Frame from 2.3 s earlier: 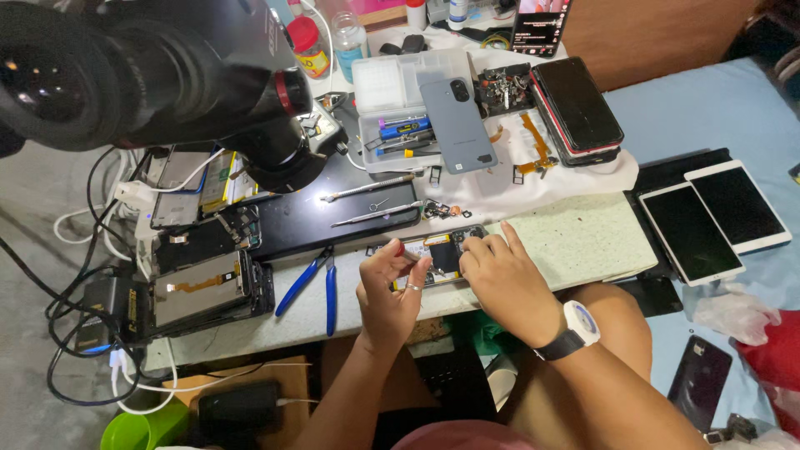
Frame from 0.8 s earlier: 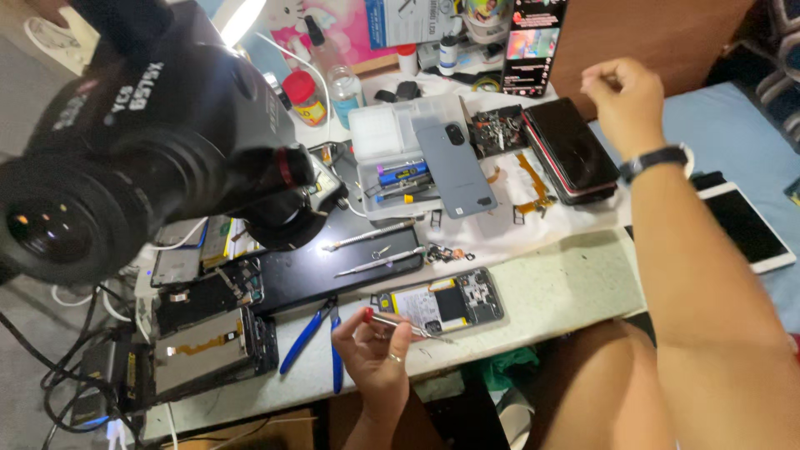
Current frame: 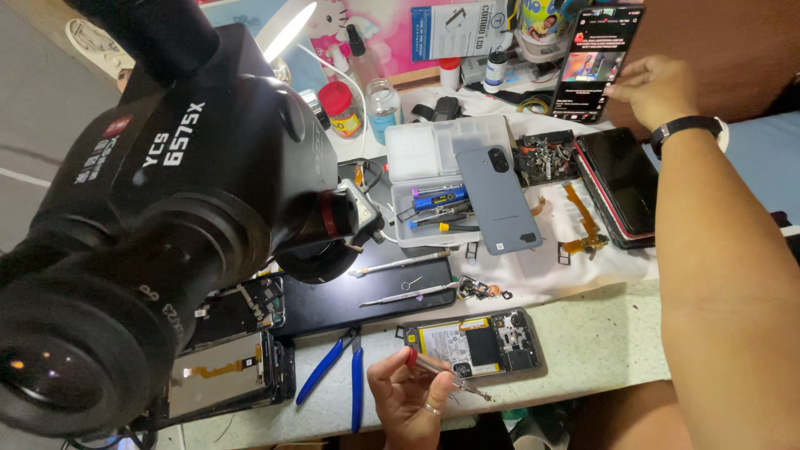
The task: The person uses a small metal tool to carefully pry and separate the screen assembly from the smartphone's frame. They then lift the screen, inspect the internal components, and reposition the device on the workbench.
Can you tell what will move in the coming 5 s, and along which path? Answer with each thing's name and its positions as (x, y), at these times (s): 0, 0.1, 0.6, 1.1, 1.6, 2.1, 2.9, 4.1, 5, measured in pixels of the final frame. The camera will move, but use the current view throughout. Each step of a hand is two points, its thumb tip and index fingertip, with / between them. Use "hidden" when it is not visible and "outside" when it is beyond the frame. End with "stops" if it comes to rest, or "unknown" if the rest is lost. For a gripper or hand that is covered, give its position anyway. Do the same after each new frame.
opened smartphone with exposed battery: (475, 346) (475, 346) (475, 346) (475, 346) (466, 343) (474, 355) (474, 355) (474, 355) (481, 369)
red-capped metal screwdriver: (446, 376) (445, 377) (446, 381) (443, 369) (442, 359) (448, 370) (459, 378) (458, 386) (448, 378)
left hand: (446, 379)/(408, 353) (445, 379)/(407, 353) (444, 383)/(405, 354) (440, 371)/(405, 343) (441, 360)/(403, 334) (442, 371)/(407, 344) (454, 375)/(422, 351) (453, 383)/(419, 357) (437, 372)/(405, 351)
right hand: (610, 89)/(622, 75) (610, 89)/(624, 76) (633, 82)/(649, 65) (578, 340)/(585, 331) (516, 379)/(518, 359) (636, 186)/(646, 180) (615, 113)/(599, 69) (596, 242)/(618, 254) (531, 401)/(529, 322)

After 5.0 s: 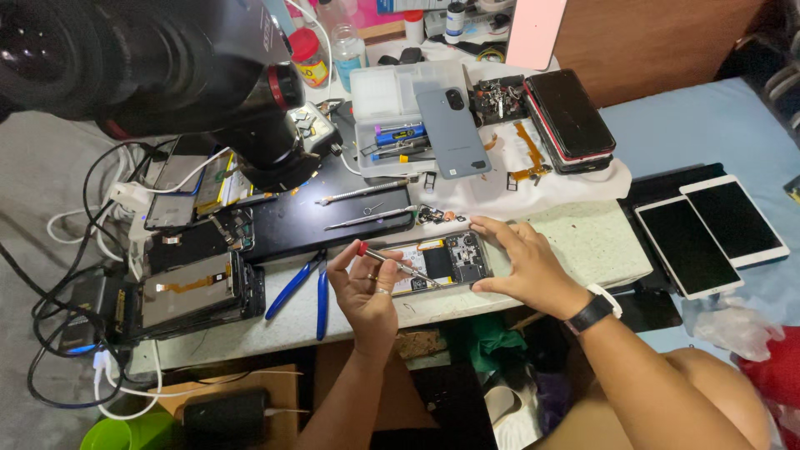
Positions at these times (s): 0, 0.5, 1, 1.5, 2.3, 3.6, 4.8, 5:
opened smartphone with exposed battery: (431, 264) (457, 252) (458, 251) (469, 246) (556, 218) (514, 249) (530, 219) (528, 224)
red-capped metal screwdriver: (399, 266) (340, 271) (342, 271) (338, 275) (436, 260) (427, 268) stops
left hand: (389, 263)/(360, 243) (319, 269)/(293, 259) (330, 274)/(305, 276) (333, 281)/(311, 287) (419, 269)/(425, 266) (528, 214)/(530, 201) (530, 228)/(520, 222) (526, 239)/(525, 224)
right hand: (476, 291)/(473, 218) (507, 262)/(515, 222) (514, 257)/(515, 233) (523, 233)/(526, 220) (652, 192)/(612, 198) (529, 229)/(543, 175) (525, 242)/(548, 183) (537, 238)/(547, 188)

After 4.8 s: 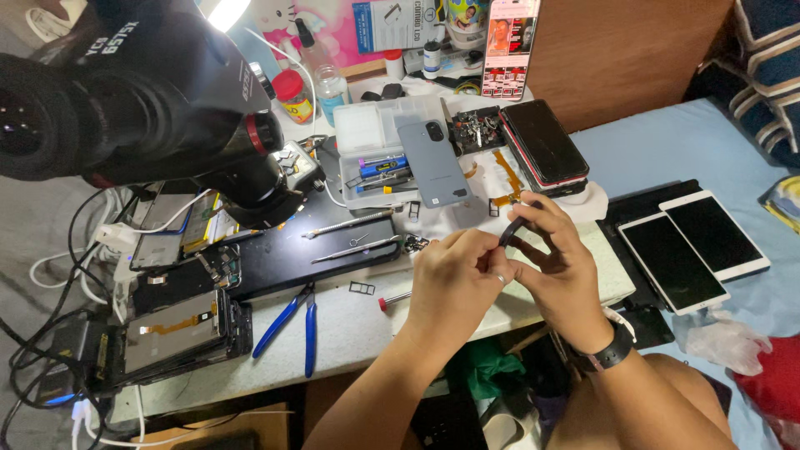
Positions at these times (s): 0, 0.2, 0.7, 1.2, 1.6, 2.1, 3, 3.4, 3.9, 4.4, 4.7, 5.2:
opened smartphone with exposed battery: (502, 245) (501, 249) (506, 255) (506, 260) (506, 260) (502, 270) (506, 266) stops
left hand: (503, 254)/(492, 248) (499, 264)/(497, 250) (503, 264)/(501, 252) (503, 277)/(502, 245) (505, 341)/(500, 349) (477, 263)/(487, 268) (480, 276)/(490, 275) (480, 267)/(487, 259) (476, 276)/(473, 283) (497, 286)/(489, 259) (506, 278)/(502, 267) (495, 287)/(497, 281)
right hand: (500, 267)/(518, 210) (512, 263)/(517, 215) (513, 263)/(521, 213) (514, 270)/(527, 214) (510, 273)/(525, 216) (517, 270)/(535, 214) (517, 268)/(534, 214) unknown

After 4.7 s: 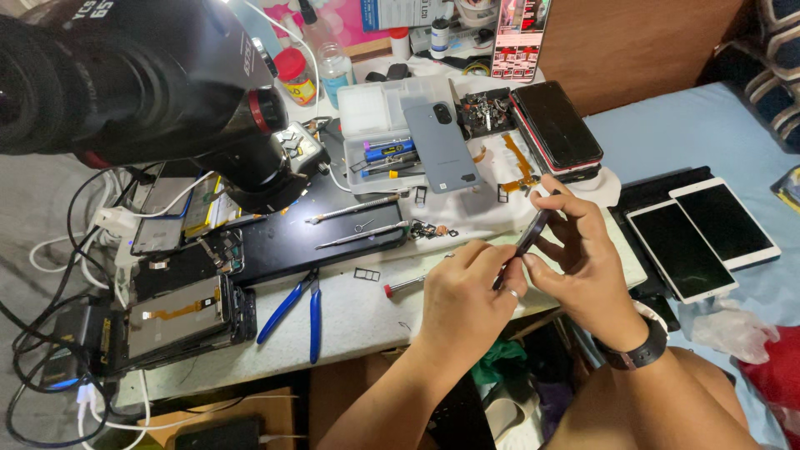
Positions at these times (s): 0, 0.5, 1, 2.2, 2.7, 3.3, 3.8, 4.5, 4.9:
opened smartphone with exposed battery: (519, 254) (518, 251) (514, 248) (507, 249) (506, 248) (508, 241) stops
left hand: (518, 267)/(514, 255) (506, 276)/(508, 270) (511, 268)/(503, 257) (495, 272)/(504, 236) (494, 277)/(498, 247) (494, 280)/(500, 243) (487, 288)/(494, 237) (481, 298)/(499, 234) (478, 299)/(496, 235)
right hand: (527, 259)/(541, 205) (523, 268)/(536, 208) (515, 273)/(533, 204) (503, 279)/(540, 189) (501, 281)/(542, 184) (499, 285)/(550, 188) (494, 291)/(542, 201) (483, 297)/(540, 206) (481, 300)/(538, 207)

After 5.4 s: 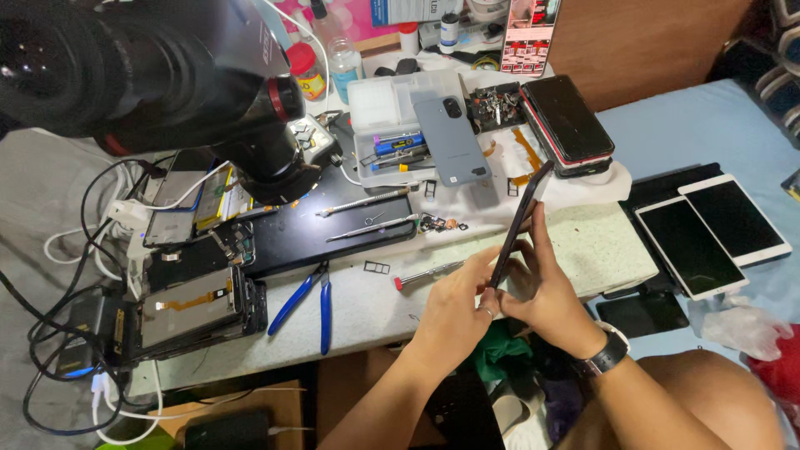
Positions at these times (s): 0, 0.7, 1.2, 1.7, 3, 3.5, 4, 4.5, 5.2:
opened smartphone with exposed battery: (516, 226) (526, 242) (528, 236) (529, 237) (527, 234) stops
left hand: (492, 293)/(499, 243) (499, 308)/(512, 258) (506, 307)/(517, 257) (502, 307)/(507, 269) (501, 298)/(508, 267) (498, 299)/(507, 269) (501, 301)/(508, 271) (504, 302)/(503, 279) (498, 298)/(500, 275)
right hand: (495, 296)/(542, 203) (509, 309)/(539, 230) (514, 299)/(525, 225) (516, 298)/(537, 223) (508, 304)/(539, 223) (509, 304)/(533, 233) (512, 300)/(531, 232) (508, 302)/(528, 236) (504, 301)/(524, 242)

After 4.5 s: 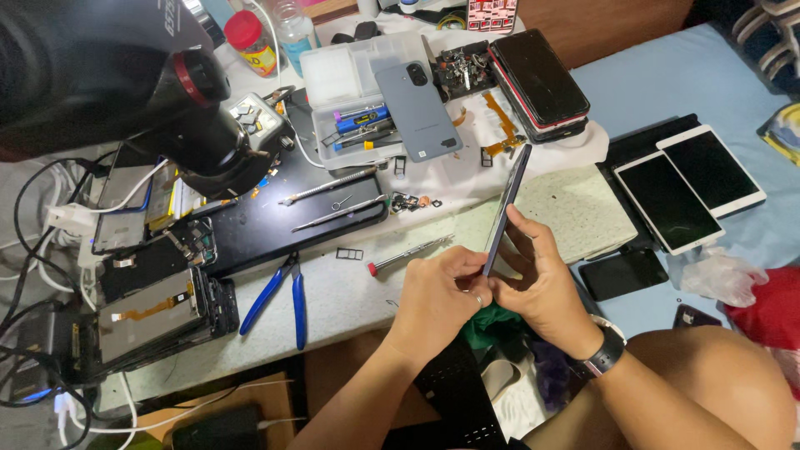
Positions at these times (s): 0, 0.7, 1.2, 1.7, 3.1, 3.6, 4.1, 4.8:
opened smartphone with exposed battery: (505, 210) (503, 209) (502, 207) (499, 210) (522, 213) (517, 215) (519, 219) (507, 215)
left hand: (487, 285)/(484, 260) (480, 281)/(480, 257) (474, 282)/(477, 251) (479, 282)/(481, 256) (469, 295)/(452, 306) (500, 293)/(494, 270) (509, 306)/(494, 285) (482, 293)/(477, 270)
right hand: (491, 283)/(508, 212) (487, 282)/(505, 219) (490, 283)/(509, 217) (496, 280)/(520, 211) (560, 281)/(501, 218) (532, 277)/(505, 213) (533, 297)/(497, 215) (517, 280)/(503, 213)

